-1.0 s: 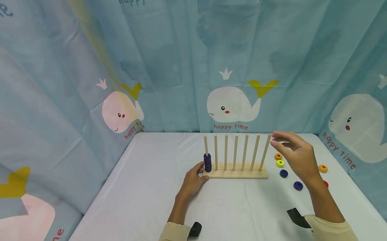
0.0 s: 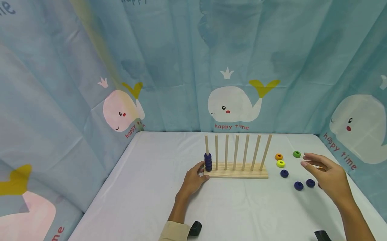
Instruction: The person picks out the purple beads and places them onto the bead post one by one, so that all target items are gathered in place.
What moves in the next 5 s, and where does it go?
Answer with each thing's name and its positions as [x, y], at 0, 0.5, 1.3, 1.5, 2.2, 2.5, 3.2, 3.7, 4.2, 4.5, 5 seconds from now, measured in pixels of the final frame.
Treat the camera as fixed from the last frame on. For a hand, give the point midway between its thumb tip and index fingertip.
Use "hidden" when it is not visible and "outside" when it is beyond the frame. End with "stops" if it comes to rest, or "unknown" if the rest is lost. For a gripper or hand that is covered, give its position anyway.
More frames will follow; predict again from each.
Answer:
purple bead: [310, 183] [310, 183] [310, 183] [310, 183] [307, 185] [307, 186] [309, 179] [306, 169] [303, 163] [299, 159] [291, 153]
right hand: [303, 160] [309, 168] [312, 175] [311, 179] [307, 183] [305, 186] [307, 180] [305, 170] [300, 164] [296, 160] [290, 153]

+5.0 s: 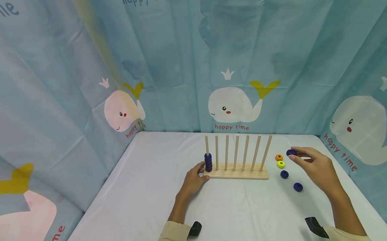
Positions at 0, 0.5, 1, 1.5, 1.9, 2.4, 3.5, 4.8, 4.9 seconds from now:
purple bead: [291, 153] [285, 147] [281, 141] [271, 135] [260, 134] [248, 134] [225, 134] [210, 135] [209, 135]
right hand: [290, 154] [283, 148] [279, 142] [269, 137] [258, 136] [246, 135] [222, 134] [206, 136] [205, 136]

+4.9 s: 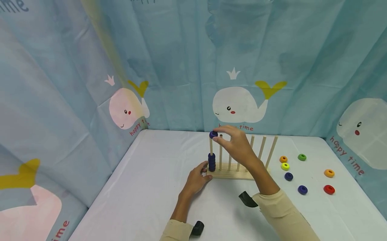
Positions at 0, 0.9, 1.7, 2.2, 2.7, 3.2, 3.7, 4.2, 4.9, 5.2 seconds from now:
purple bead: [213, 135] [211, 152] stops
right hand: [210, 135] [211, 133] [236, 135] [256, 142] [274, 149] [285, 157] [293, 166] [298, 175] [300, 185] [301, 188]

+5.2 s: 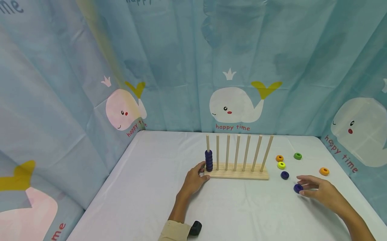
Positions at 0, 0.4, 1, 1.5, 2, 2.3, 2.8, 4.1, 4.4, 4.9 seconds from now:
purple bead: [298, 188] [298, 191] [298, 190] [295, 182] [293, 173] [290, 168] [285, 160] [267, 140] [260, 138] [251, 136]
right hand: [297, 187] [295, 190] [295, 190] [293, 180] [290, 173] [288, 168] [283, 160] [267, 141] [260, 140] [250, 137]

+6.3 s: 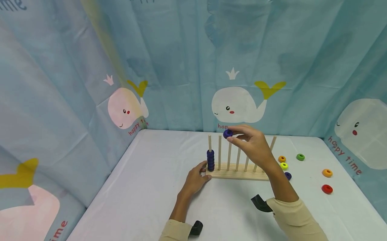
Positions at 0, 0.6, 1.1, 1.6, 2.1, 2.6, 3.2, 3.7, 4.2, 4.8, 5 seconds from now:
purple bead: [228, 134] [218, 134] [214, 133] [211, 134] [210, 141] [210, 148] stops
right hand: [225, 135] [215, 135] [211, 134] [208, 135] [207, 135] [213, 133] [229, 135] [246, 138] [265, 145] [280, 154] [282, 157]

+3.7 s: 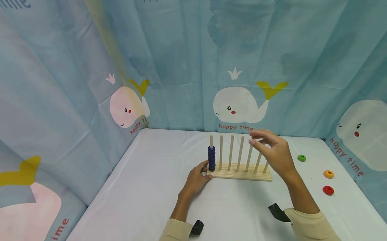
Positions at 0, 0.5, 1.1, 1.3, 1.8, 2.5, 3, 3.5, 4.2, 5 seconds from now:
purple bead: [289, 177] [289, 177] [289, 177] [289, 177] [289, 177] [289, 177] [288, 177] [287, 177] [286, 176] [289, 164]
right hand: [248, 139] [267, 145] [281, 154] [284, 157] [286, 165] [287, 173] [287, 175] [285, 176] [284, 176] [286, 165]

